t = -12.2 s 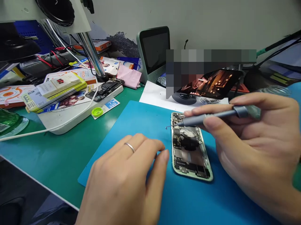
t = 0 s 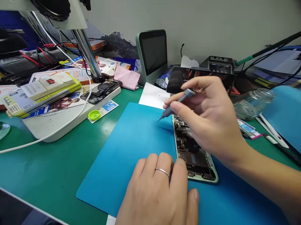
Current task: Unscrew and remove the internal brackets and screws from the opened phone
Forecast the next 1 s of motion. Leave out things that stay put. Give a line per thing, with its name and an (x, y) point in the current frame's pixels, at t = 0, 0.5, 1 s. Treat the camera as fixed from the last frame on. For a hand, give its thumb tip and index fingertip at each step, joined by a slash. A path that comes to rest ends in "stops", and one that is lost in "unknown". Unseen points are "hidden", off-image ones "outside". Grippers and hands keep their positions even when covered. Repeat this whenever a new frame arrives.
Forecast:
grey precision screwdriver: (176, 104) (159, 95) (210, 107)
right hand: (171, 104)/(185, 91) (153, 94)/(164, 82) (203, 102)/(222, 89)

